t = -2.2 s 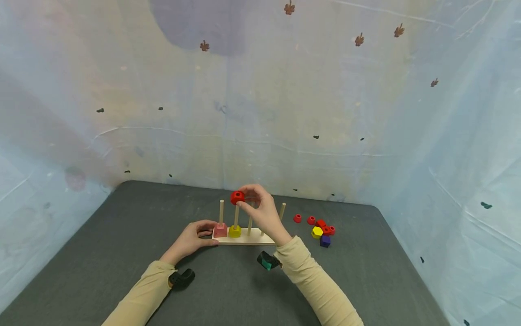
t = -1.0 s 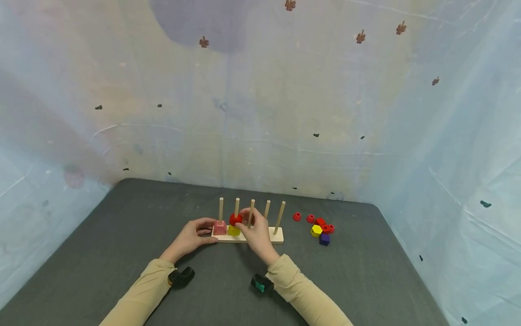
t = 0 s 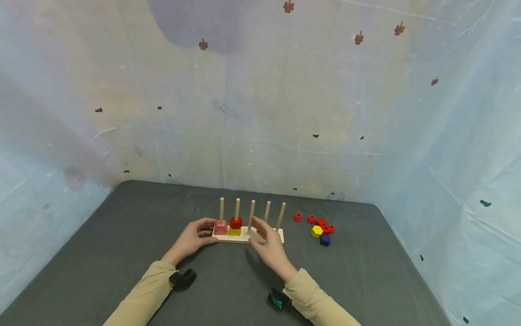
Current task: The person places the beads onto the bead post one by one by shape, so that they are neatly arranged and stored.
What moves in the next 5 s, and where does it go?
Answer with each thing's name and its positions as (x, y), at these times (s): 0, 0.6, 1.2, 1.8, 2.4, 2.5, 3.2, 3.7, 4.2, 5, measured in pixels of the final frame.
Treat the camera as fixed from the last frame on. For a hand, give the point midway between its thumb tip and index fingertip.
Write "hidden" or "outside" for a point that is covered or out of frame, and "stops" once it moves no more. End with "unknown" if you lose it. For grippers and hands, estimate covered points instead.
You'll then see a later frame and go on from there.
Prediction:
yellow hexagonal bead: (317, 232) (317, 232) (317, 232) (317, 231) (316, 231) (315, 232) (313, 233) (310, 227) (303, 205) (268, 185)
right hand: (247, 229) (285, 231) (309, 225) (312, 228) (310, 231) (310, 231) (307, 235) (304, 228) (299, 206) (264, 186)

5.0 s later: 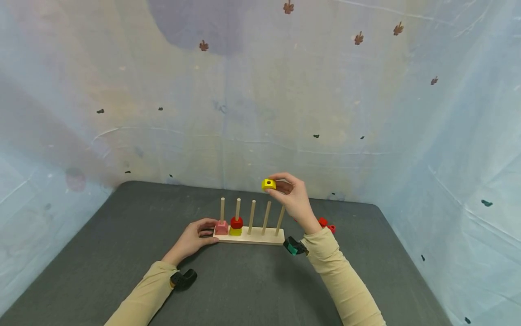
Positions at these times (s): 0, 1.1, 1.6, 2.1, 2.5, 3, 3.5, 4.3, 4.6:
yellow hexagonal bead: (269, 185) (238, 196) (238, 200) (238, 211) (237, 215) stops
right hand: (264, 186) (233, 198) (234, 200) (234, 209) (234, 214) (235, 215) (247, 217) (302, 230) (321, 232)

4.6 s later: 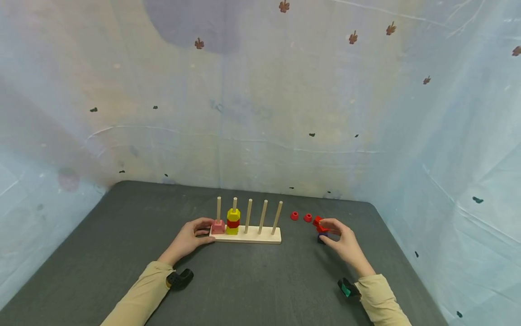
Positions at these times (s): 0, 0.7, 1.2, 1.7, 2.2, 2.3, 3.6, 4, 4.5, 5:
purple cube bead: (322, 238) (322, 239) (320, 240) (316, 232) (310, 207) (309, 204) (251, 197) (250, 201) (248, 218) (246, 229)
right hand: (317, 230) (320, 238) (317, 241) (315, 234) (309, 209) (307, 206) (250, 200) (248, 203) (246, 219) (246, 230)

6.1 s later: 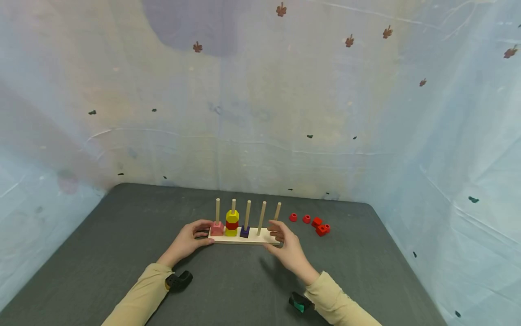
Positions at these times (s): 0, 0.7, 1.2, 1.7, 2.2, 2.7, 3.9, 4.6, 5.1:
red cube bead: (322, 230) (322, 230) (322, 230) (321, 230) (319, 233) (316, 237) (277, 195) (252, 196) (249, 198)
right hand: (262, 233) (305, 214) (319, 220) (320, 227) (315, 231) (309, 238) (271, 197) (246, 197) (243, 200)

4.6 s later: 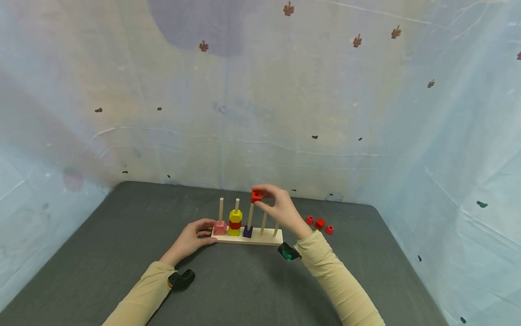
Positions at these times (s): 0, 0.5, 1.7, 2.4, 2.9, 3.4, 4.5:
red cube bead: (256, 196) (253, 198) (249, 226) stops
right hand: (250, 197) (247, 199) (246, 226) (258, 229) (284, 230) (305, 217) (318, 223)

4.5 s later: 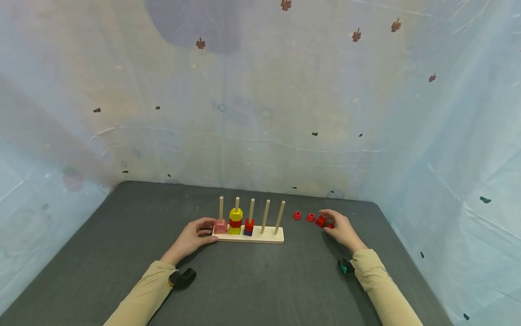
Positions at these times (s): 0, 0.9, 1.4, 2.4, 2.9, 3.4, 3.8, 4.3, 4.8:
red cube bead: (321, 221) (320, 224) (316, 211) (285, 183) (264, 187) (255, 193) (254, 196) (251, 205) (250, 217)
right hand: (319, 221) (317, 225) (314, 213) (281, 183) (261, 188) (252, 196) (250, 199) (248, 207) (248, 218)

